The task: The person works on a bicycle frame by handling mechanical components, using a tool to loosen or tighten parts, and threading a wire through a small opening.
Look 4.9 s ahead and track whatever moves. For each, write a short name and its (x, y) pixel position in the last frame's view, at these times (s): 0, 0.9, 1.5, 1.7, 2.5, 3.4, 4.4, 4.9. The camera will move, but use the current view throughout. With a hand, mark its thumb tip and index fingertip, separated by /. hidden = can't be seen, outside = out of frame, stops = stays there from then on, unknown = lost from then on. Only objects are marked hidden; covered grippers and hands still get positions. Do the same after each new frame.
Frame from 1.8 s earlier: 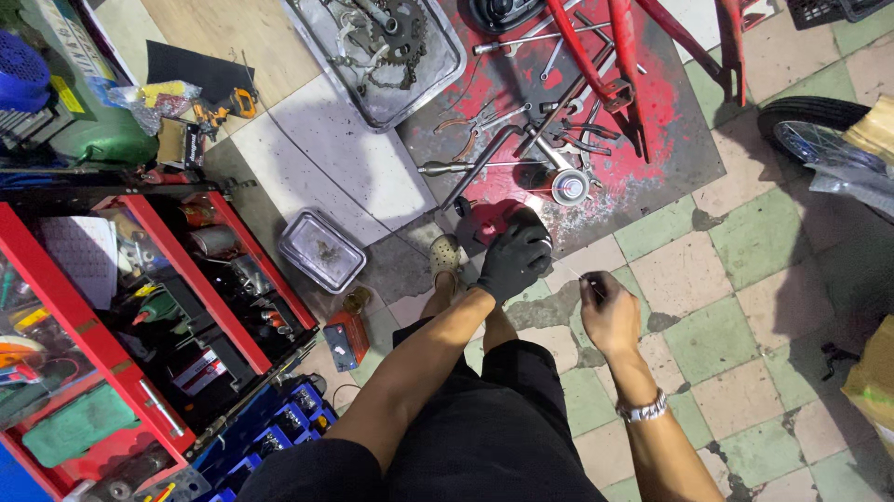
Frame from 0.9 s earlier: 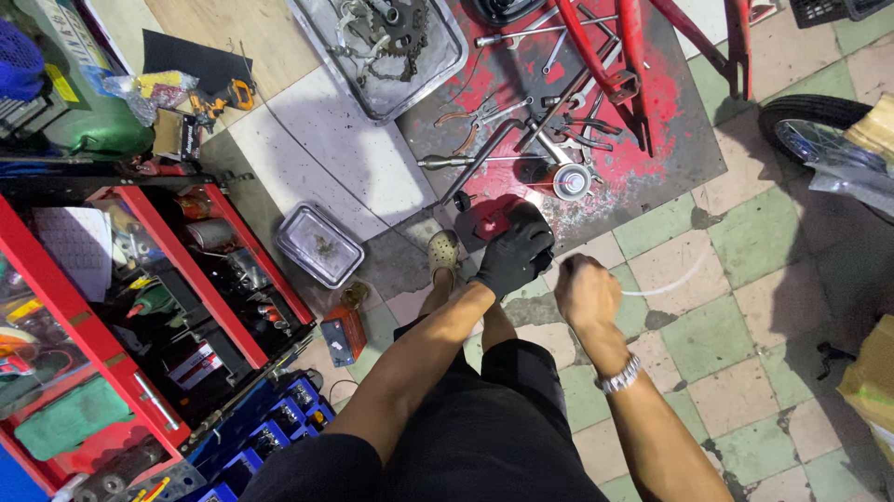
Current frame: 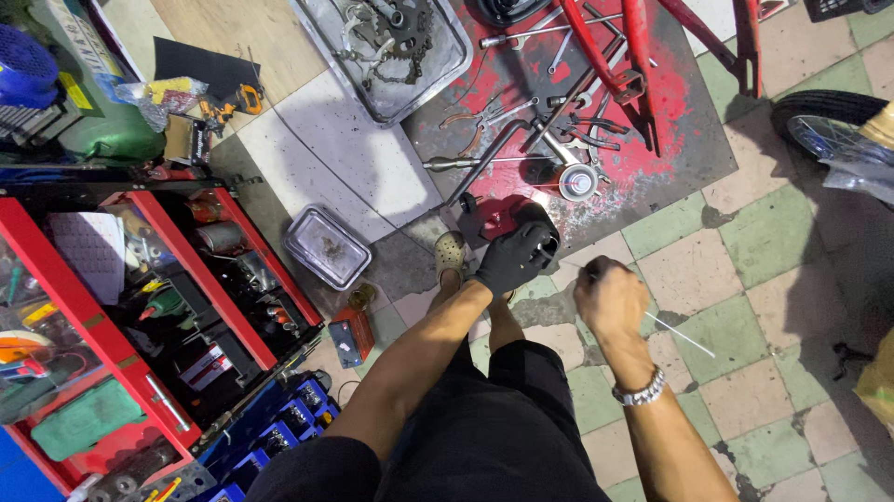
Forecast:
thin steel cable wire: (670, 329) (660, 325) (660, 280) (672, 299) (661, 299) (695, 281) (661, 265) (679, 343)
right hand: (582, 273)/(587, 273) (581, 282)/(585, 278) (577, 263)/(580, 260) (577, 272)/(579, 270) (568, 263)/(573, 266) (554, 256)/(566, 250) (567, 248)/(574, 252) (584, 284)/(590, 283)

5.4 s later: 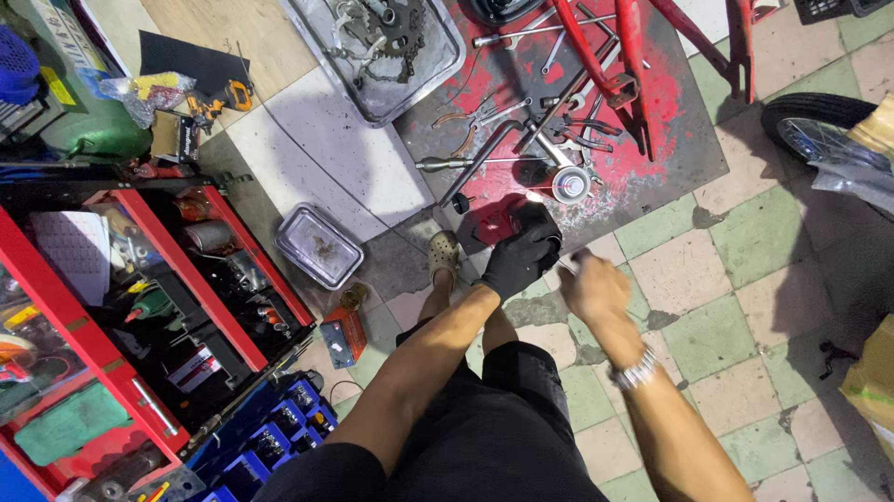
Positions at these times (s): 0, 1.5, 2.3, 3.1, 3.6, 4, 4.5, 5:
thin steel cable wire: hidden (557, 249) hidden (563, 243) (564, 257) (565, 268) (583, 305) (596, 396)
left hand: (544, 260)/(554, 245) (543, 257)/(553, 239) (536, 253)/(548, 238) (540, 250)/(542, 219) (541, 249)/(547, 219) (535, 251)/(539, 220) (498, 265)/(490, 243) (471, 319)/(463, 301)
right hand: (561, 265)/(575, 259) (554, 248)/(566, 245) (574, 247)/(577, 241) (562, 244)/(572, 237) (556, 234)/(573, 217) (579, 292)/(582, 284) (598, 335)/(605, 336) (611, 408)/(617, 399)

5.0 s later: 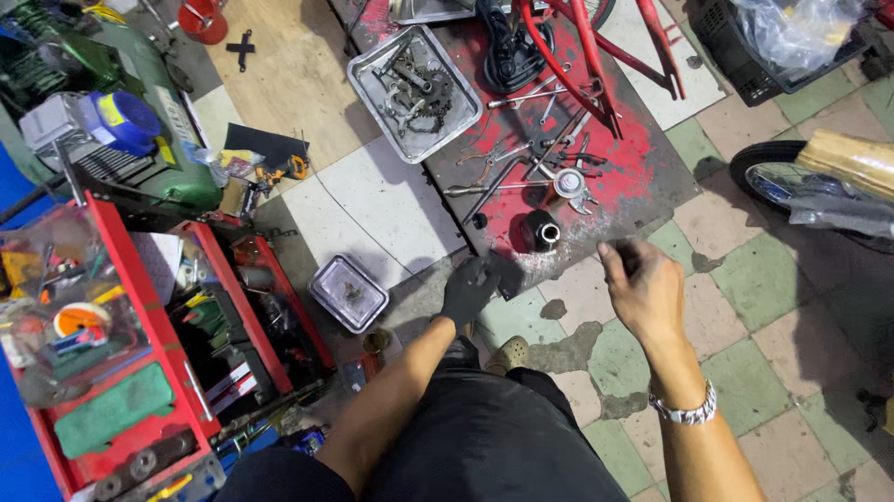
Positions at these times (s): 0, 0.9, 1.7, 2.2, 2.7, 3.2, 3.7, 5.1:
thin steel cable wire: (592, 248) (602, 259) (637, 258) (637, 249) (651, 212) (672, 217) (701, 232) (746, 229)
left hand: (498, 278)/(491, 267) (538, 231)/(542, 208) (541, 221)/(540, 216) (545, 198)/(542, 190) (557, 182)/(557, 175) (556, 186)/(570, 169) (582, 210)/(591, 188) (650, 221)/(649, 207)
right hand: (603, 247)/(609, 253) (629, 278)/(625, 262) (671, 281)/(668, 268) (687, 301)/(685, 289) (650, 297)/(649, 287) (652, 293)/(651, 283) (647, 289)/(648, 281) (605, 236)/(608, 228)

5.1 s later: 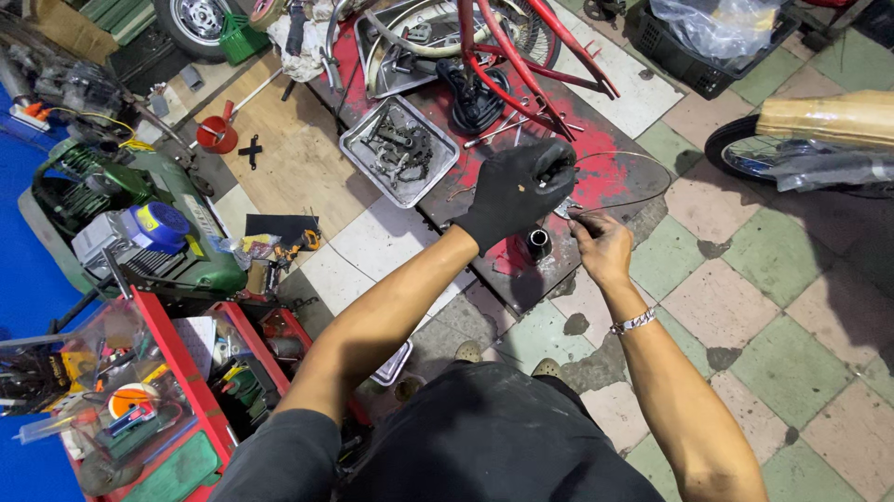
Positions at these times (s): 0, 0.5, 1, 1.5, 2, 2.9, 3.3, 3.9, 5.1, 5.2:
thin steel cable wire: (668, 174) (694, 168) (683, 177) (674, 175) (580, 156) (727, 180) (773, 209) (766, 192) (741, 160) (739, 159)
left hand: (571, 174)/(567, 163) (577, 166)/(578, 154) (583, 149)/(584, 135) (584, 144)/(583, 131) (552, 145)/(553, 117) (534, 229)/(536, 227) (526, 230)/(530, 222) (514, 208)/(513, 201) (519, 202)/(518, 193) (516, 201)/(517, 192)
right hand: (573, 222)/(575, 216) (573, 220)/(573, 212) (556, 217)/(559, 209) (548, 211)/(555, 204) (570, 201)/(574, 197) (589, 194)/(592, 194) (607, 184)/(607, 187) (631, 168)/(636, 169) (646, 154)/(649, 161) (649, 154)/(651, 158)

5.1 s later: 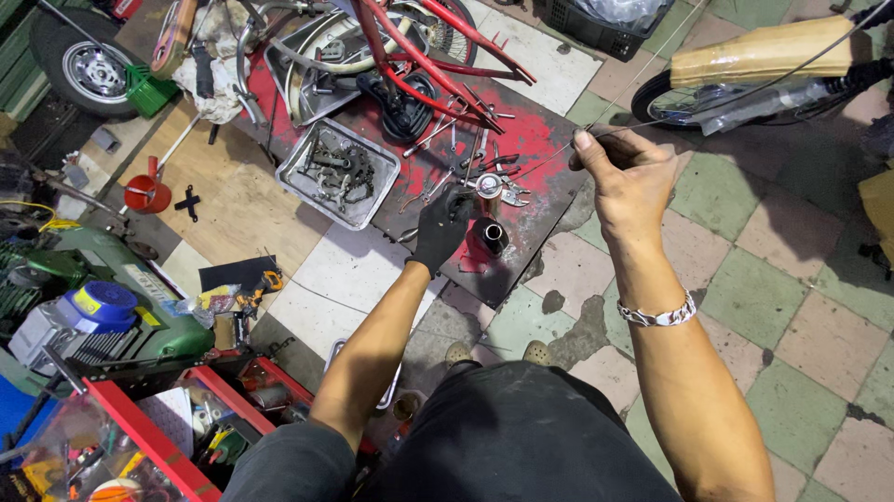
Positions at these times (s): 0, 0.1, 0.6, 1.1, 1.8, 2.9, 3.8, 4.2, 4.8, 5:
thin steel cable wire: (670, 119) (668, 119) (672, 125) (679, 132) (686, 132) (656, 154) (724, 221) (724, 285) (685, 327) (690, 345)
left hand: (469, 203)/(466, 193) (466, 202)/(464, 194) (459, 199)/(459, 190) (450, 186)/(448, 177) (444, 194)/(446, 182) (447, 185)/(446, 174) (493, 289)/(493, 279) (489, 221)/(483, 218) (502, 227)/(493, 232) (505, 236)/(503, 242)
right hand: (576, 137)/(581, 142) (579, 136)/(582, 139) (587, 143)/(591, 146) (592, 150)/(594, 159) (600, 147)/(601, 155) (605, 161)/(606, 160) (649, 240)/(652, 233) (664, 297)/(667, 295) (695, 324)/(697, 326) (712, 336)/(711, 332)

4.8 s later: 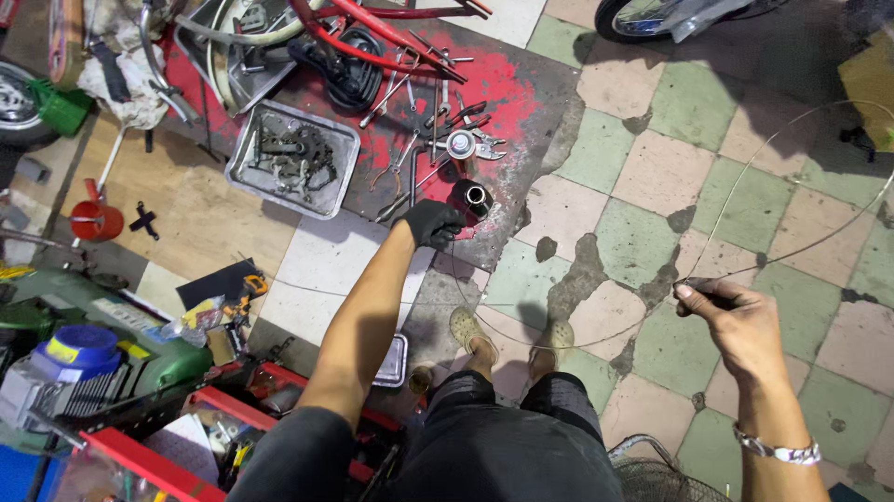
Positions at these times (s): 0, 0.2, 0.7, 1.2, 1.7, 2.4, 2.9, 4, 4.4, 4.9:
thin steel cable wire: (670, 290) (678, 308) (714, 312) (657, 308) (551, 285) (533, 252) (554, 214) (560, 227) (560, 294) (572, 314)
long black cable housing: (339, 294) (339, 294) (339, 294) (339, 294) (339, 294) (339, 294) (339, 294) (378, 254) (408, 292) (419, 300)
left hand: (464, 215)/(455, 223) (467, 230)/(466, 236) (488, 282)/(488, 291) (500, 314)/(501, 315) (501, 314)/(499, 311) (502, 311)/(502, 309) (499, 304)/(495, 293) (490, 271)/(496, 263) (488, 311)/(495, 302) (498, 340)/(504, 333)
right hand: (680, 292)/(682, 291) (698, 292)/(697, 287) (715, 298)/(709, 296) (654, 279)/(658, 280) (566, 261)/(567, 258) (549, 229)/(544, 218) (563, 236)/(566, 229) (562, 252)/(562, 246) (562, 318)/(561, 308) (577, 362)/(570, 345)

